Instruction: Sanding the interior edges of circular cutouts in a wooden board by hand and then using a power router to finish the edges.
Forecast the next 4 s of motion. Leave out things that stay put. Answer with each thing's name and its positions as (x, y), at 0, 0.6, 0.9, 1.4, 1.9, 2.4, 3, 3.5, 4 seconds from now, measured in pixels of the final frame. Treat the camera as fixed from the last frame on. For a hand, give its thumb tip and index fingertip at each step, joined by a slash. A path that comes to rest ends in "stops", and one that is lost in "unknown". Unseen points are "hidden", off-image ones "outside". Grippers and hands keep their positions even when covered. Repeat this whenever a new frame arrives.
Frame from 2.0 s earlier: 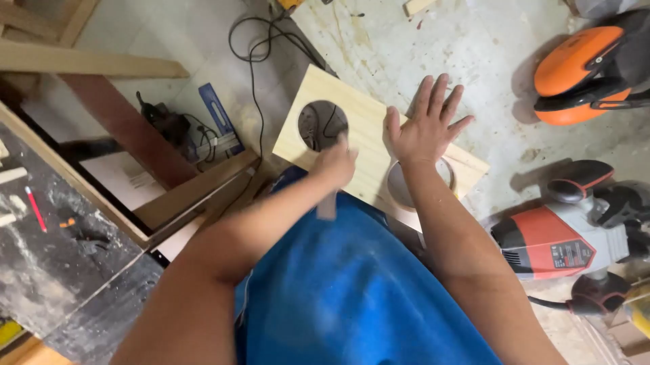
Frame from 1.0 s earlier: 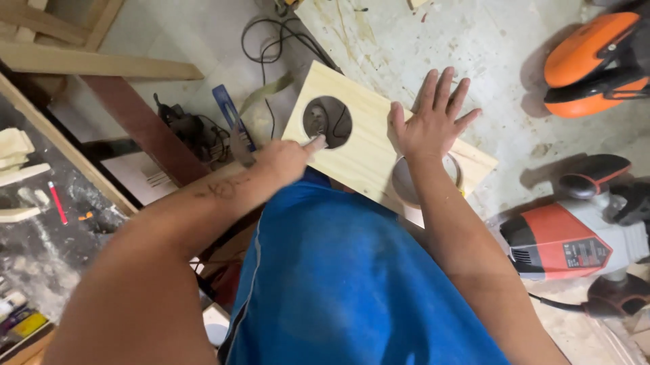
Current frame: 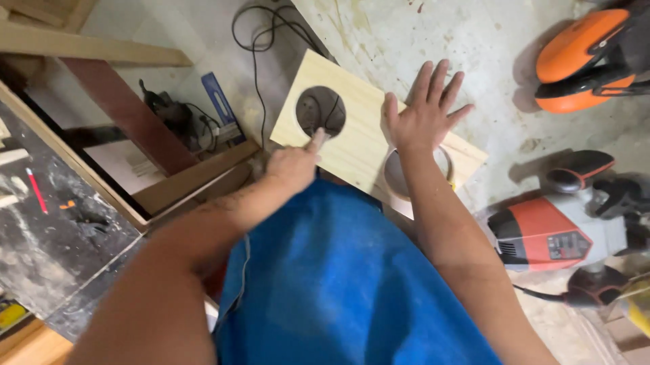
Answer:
long brown sandpaper strip: (264, 167) (265, 153) (268, 151) (292, 133) (243, 135) (256, 130) (253, 118) (318, 130) (247, 125)
left hand: (318, 157)/(319, 131) (316, 153)/(318, 146) (316, 156)/(319, 160) (272, 139)/(273, 149) (305, 147)/(317, 134) (304, 140)/(324, 138) (294, 141)/(325, 132) stops

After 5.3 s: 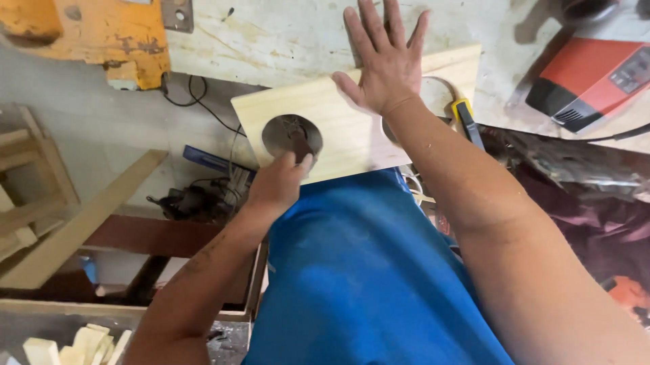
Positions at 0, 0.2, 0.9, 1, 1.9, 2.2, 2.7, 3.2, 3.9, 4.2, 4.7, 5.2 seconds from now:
long brown sandpaper strip: (299, 148) (299, 147) (303, 145) (304, 142) (302, 145) (254, 168) (252, 167) (252, 170) (250, 175) (251, 172) (249, 174) (255, 168)
left hand: (309, 159)/(297, 179) (294, 177)/(306, 159) (306, 173)/(309, 156) (306, 166)/(306, 153) (301, 170)/(312, 155) (297, 168)/(313, 159) (296, 165)/(310, 162) (297, 168)/(314, 159) (296, 172)/(313, 158) (299, 171)/(313, 160) (297, 171)/(311, 161) (304, 164)/(315, 154)

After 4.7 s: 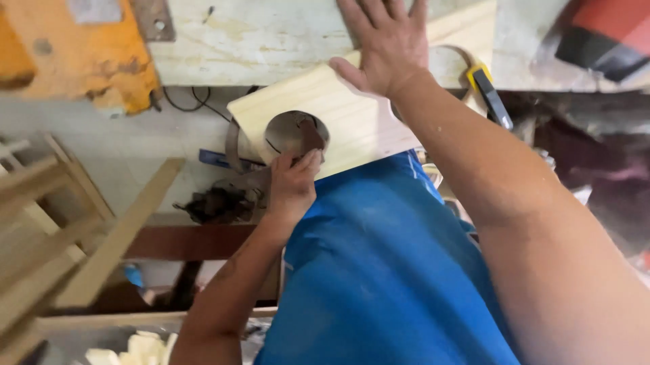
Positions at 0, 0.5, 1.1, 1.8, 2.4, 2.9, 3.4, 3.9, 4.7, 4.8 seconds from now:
long brown sandpaper strip: (258, 177) (262, 171) (264, 172) (245, 196) (264, 178) (262, 181) (264, 191) (266, 188) (266, 189) (266, 182)
left hand: (306, 167)/(320, 155) (312, 160)/(322, 148) (306, 164)/(324, 144) (312, 178)/(315, 164) (311, 158)/(324, 142) (308, 169)/(324, 152) (312, 163)/(325, 151) (318, 162)/(326, 152) (313, 163)/(325, 153) (312, 157)/(327, 143)
right hand: (328, 57)/outside (329, 66)/outside (329, 59)/outside (333, 62)/outside (332, 63)/outside (330, 70)/outside (332, 63)/outside (330, 61)/outside (330, 60)/outside (329, 65)/outside

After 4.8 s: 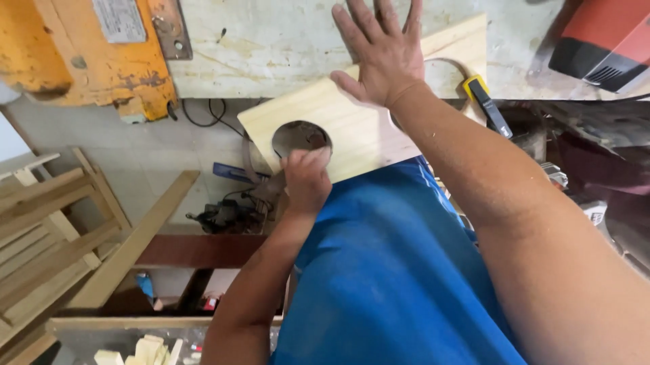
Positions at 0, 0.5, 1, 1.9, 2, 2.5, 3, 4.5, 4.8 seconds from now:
long brown sandpaper strip: (271, 187) (271, 189) (267, 186) (261, 180) (257, 183) (243, 217) (290, 207) (268, 172) (270, 176)
left hand: (315, 163)/(330, 150) (314, 167)/(328, 154) (317, 163)/(329, 154) (317, 165)/(327, 162) (308, 168)/(326, 162) (290, 186)/(305, 173) (328, 160)/(331, 153) (312, 175)/(326, 161) (314, 170)/(327, 157)

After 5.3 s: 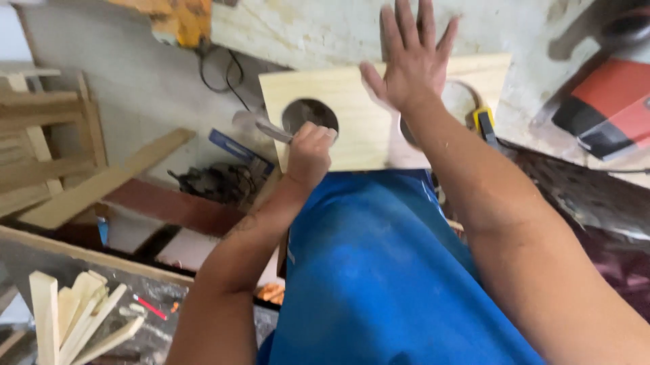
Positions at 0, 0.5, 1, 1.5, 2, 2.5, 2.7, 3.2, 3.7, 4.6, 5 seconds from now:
long brown sandpaper strip: (272, 131) (274, 140) (271, 143) (274, 137) (278, 136) (271, 140) (275, 138) (272, 166) (240, 186) (248, 213) (237, 218)
left hand: (322, 131)/(332, 139) (316, 141)/(332, 139) (320, 153)/(327, 156) (315, 153)/(332, 144) (318, 146)/(332, 141) (317, 148)/(328, 147) (313, 149)/(332, 143) (279, 165)/(284, 164) (233, 169)/(231, 170) (311, 191)/(309, 164) (298, 183)/(286, 159)
right hand: (360, 62)/(386, 5) (359, 63)/(385, 3) (358, 64)/(384, 6) (361, 62)/(384, 6) (359, 66)/(384, 6) (358, 61)/(384, 4) (359, 62)/(384, 5) (354, 99)/(371, 36) (299, 198)/(291, 150) (342, 187)/(325, 150) (355, 136)/(362, 74)

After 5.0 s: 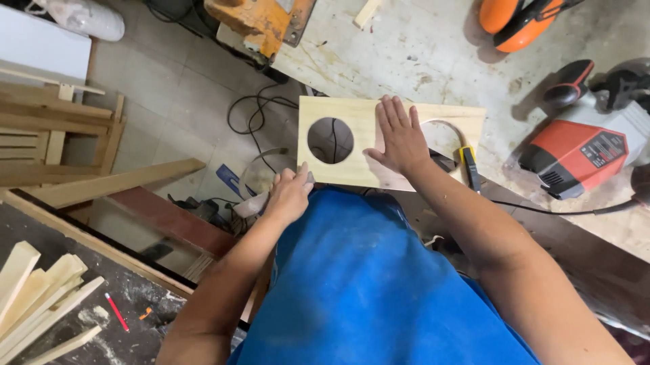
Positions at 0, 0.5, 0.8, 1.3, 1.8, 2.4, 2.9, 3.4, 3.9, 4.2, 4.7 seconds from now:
long brown sandpaper strip: (251, 205) (240, 181) (251, 159) (253, 120) (260, 116) (256, 135) (273, 116) (270, 120) (270, 122) (263, 136) (256, 158)
left hand: (311, 183)/(304, 164) (301, 152)/(290, 136) (311, 161)/(312, 152) (305, 138)/(304, 137) (319, 117)/(315, 118) (313, 130)/(306, 129) (328, 115)/(318, 120) (321, 123)/(314, 125) (318, 127)/(311, 128) (315, 132)/(309, 129) (315, 147)/(305, 145)
right hand: (365, 153)/(377, 107) (360, 148)/(377, 93) (356, 146)/(377, 95) stops

